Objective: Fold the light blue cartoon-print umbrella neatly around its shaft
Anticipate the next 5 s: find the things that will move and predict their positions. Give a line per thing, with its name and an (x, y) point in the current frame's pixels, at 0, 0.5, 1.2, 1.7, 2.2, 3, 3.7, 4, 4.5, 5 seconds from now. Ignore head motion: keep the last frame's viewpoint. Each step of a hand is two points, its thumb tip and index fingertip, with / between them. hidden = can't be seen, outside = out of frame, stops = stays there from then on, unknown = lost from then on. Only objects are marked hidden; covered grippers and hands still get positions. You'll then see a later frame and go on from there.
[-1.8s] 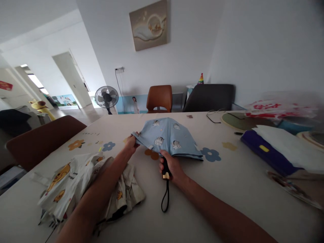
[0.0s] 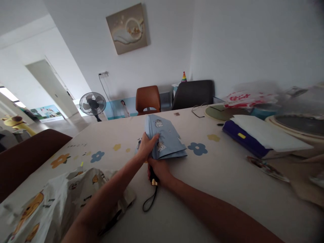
light blue cartoon-print umbrella: (159, 138) (155, 138) (158, 140) (155, 134) (158, 141) (151, 140) (154, 140) stops
left hand: (159, 135)/(154, 135) (154, 134)/(151, 132) (145, 130)/(138, 126) (175, 140)/(178, 144) (172, 129)/(176, 134) (117, 134)/(122, 135) (149, 137)/(145, 136) (151, 137)/(147, 135) (152, 137)/(147, 131) (151, 137)/(145, 130)
right hand: (147, 158)/(149, 167) (142, 160)/(142, 165) (145, 161)/(147, 165) stops

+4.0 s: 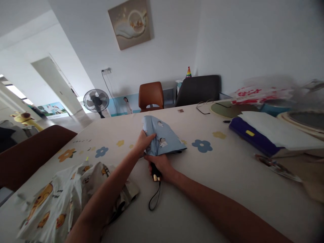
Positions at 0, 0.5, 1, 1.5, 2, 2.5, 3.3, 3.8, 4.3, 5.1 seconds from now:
light blue cartoon-print umbrella: (159, 138) (159, 137) (159, 136) (165, 137) (164, 138) (165, 135) (162, 137) (166, 136) (163, 136) (157, 136)
left hand: (155, 134)/(151, 132) (155, 134)/(151, 128) (155, 133)/(149, 127) (162, 127)/(163, 119) (169, 117)/(171, 112) (161, 132)/(160, 132) (157, 135)/(158, 136) (170, 137)/(168, 128) (173, 133)/(177, 131) (121, 144)/(132, 135)
right hand: (145, 157)/(150, 161) (147, 153)/(150, 161) (148, 158)/(151, 162) (149, 157)/(151, 161) (150, 156)/(152, 160) (150, 156)/(152, 162) (147, 158)/(148, 167) (151, 153)/(151, 159) (150, 151)/(148, 156) (149, 154)/(153, 158)

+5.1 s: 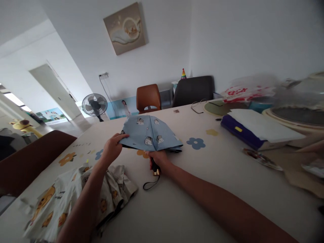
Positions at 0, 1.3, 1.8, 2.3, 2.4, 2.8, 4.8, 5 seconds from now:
light blue cartoon-print umbrella: (153, 136) (157, 136) (152, 136) (152, 135) (156, 136) (161, 131) (160, 134) (157, 131)
left hand: (119, 145)/(129, 136) (149, 135)/(145, 128) (144, 116)/(148, 120) (142, 118)/(140, 120) (152, 126)/(143, 122) (158, 128)/(157, 131) (187, 132)/(188, 132) (186, 129)/(189, 120)

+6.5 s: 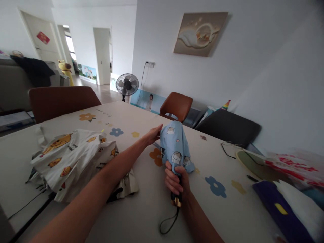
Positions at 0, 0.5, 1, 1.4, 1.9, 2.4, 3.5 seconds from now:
light blue cartoon-print umbrella: (174, 149) (171, 149) (172, 150) (187, 157) (188, 152) (193, 159) (180, 151)
left hand: (163, 124)/(163, 131) (160, 123)/(164, 130) (164, 129)/(164, 133) (186, 133)/(185, 132) (195, 175)/(210, 170) (192, 149)/(198, 147) (160, 133)/(156, 138)
right hand: (174, 168)/(173, 170) (167, 171)/(165, 171) (158, 172)/(160, 181) (163, 165)/(162, 172) unknown

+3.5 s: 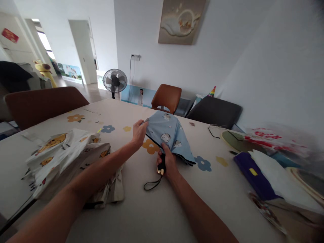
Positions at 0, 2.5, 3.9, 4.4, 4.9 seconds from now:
right hand: (163, 143)/(161, 153) (151, 149)/(149, 155) unknown

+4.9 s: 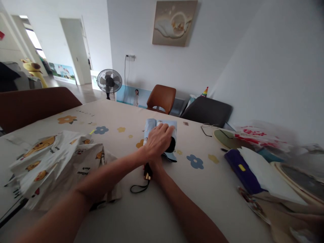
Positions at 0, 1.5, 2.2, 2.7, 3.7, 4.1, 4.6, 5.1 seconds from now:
right hand: (144, 152)/(145, 157) (143, 151)/(145, 156) (150, 144)/(146, 155) (146, 148)/(144, 155) (145, 152)/(147, 159) (144, 152)/(145, 161) (145, 150)/(146, 160) (145, 150)/(142, 149)

